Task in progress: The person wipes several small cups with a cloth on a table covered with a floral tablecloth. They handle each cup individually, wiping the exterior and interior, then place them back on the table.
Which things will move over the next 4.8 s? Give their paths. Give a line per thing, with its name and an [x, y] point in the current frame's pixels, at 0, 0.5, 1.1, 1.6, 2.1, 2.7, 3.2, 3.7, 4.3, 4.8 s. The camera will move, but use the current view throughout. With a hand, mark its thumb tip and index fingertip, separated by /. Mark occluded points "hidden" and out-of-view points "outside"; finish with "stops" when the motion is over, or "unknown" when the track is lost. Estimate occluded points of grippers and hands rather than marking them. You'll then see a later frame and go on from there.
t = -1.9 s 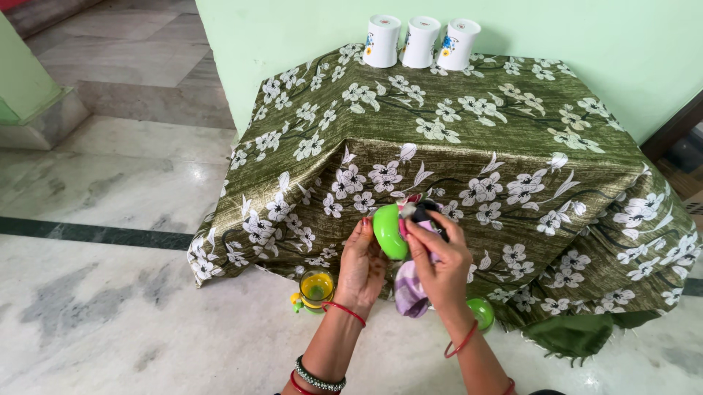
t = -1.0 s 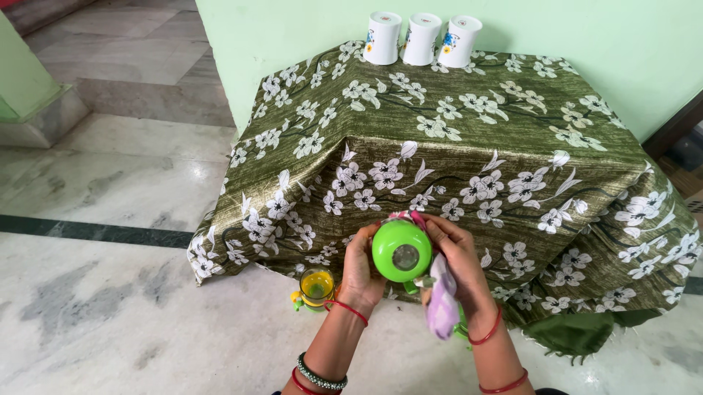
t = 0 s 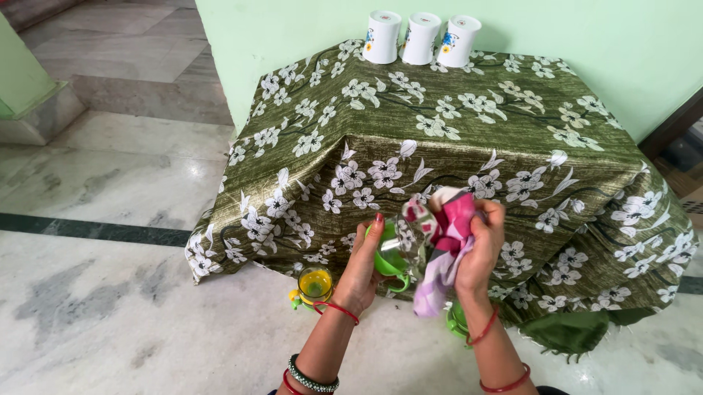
green plastic cup holder with handle: [386, 257] [386, 272] [393, 238] [405, 241] [400, 262] [411, 244] [419, 244] [384, 247] [376, 262] [379, 271]
clear glass cup: [395, 242] [404, 239] [414, 236] [421, 232] [416, 248] [430, 238] [440, 242] [404, 244] hidden hidden
lilac and pink patterned cloth: [442, 241] [404, 265] [419, 276] [431, 261] [425, 277] [443, 278] [455, 268] [410, 272] [404, 322] [401, 319]
left hand: [377, 220]/[381, 223] [380, 225]/[403, 230] [405, 233]/[389, 224] [406, 240]/[389, 214] [386, 223]/[405, 233] [440, 256]/[399, 221] [445, 278]/[419, 218] [383, 242]/[386, 230] [360, 249]/[364, 247] [361, 259]/[372, 257]
right hand: [478, 221]/[469, 211] [410, 286]/[406, 256] [443, 234]/[424, 262] [453, 225]/[437, 251] [451, 259]/[425, 259] [460, 237]/[436, 256] [467, 224]/[440, 226] [422, 239]/[417, 249] [395, 300]/[402, 300] [391, 315]/[401, 308]

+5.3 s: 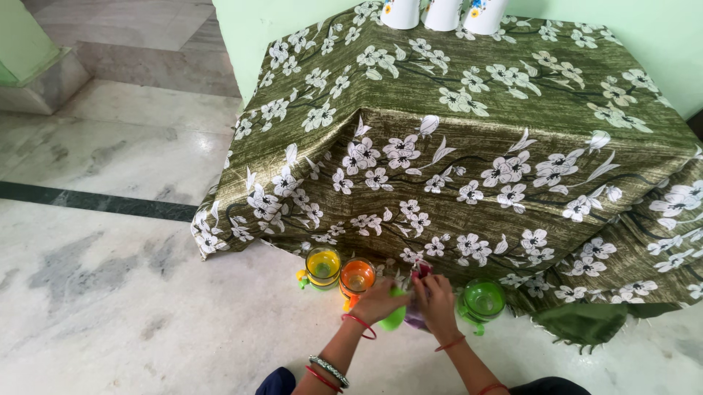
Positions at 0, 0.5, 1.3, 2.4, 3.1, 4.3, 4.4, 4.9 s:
green plastic cup holder with handle: [393, 311] [395, 312] [387, 283] stops
lilac and pink patterned cloth: [416, 298] [415, 299] [439, 290] [444, 260] [451, 260] [446, 266] [454, 265] [449, 253]
left hand: [406, 294]/[392, 288] [386, 306]/[387, 291] [404, 310]/[409, 293] [427, 272]/[430, 274] [438, 275]/[441, 269] [431, 292]/[452, 261] [439, 295]/[454, 260] [415, 259]/[418, 237]
right hand: [416, 283]/[420, 283] [414, 287]/[421, 287] [457, 280]/[457, 279] [438, 280]/[441, 264] [450, 260]/[452, 247] [449, 247]/[452, 235] [454, 241]/[452, 234] [457, 243]/[459, 234]

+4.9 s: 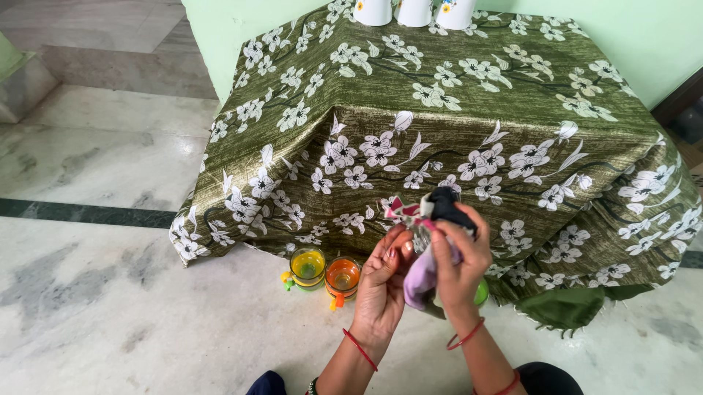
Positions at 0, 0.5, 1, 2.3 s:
clear glass cup: hidden hidden [433, 250] [410, 271]
lilac and pink patterned cloth: [427, 244] [429, 246] [463, 249] [426, 252]
left hand: [395, 251]/[398, 230] [411, 267]/[408, 239] [396, 260]/[404, 235] [391, 235]/[418, 248]
right hand: [434, 233]/[436, 225] [427, 232]/[430, 224] [444, 224]/[417, 207] [437, 288]/[430, 245]

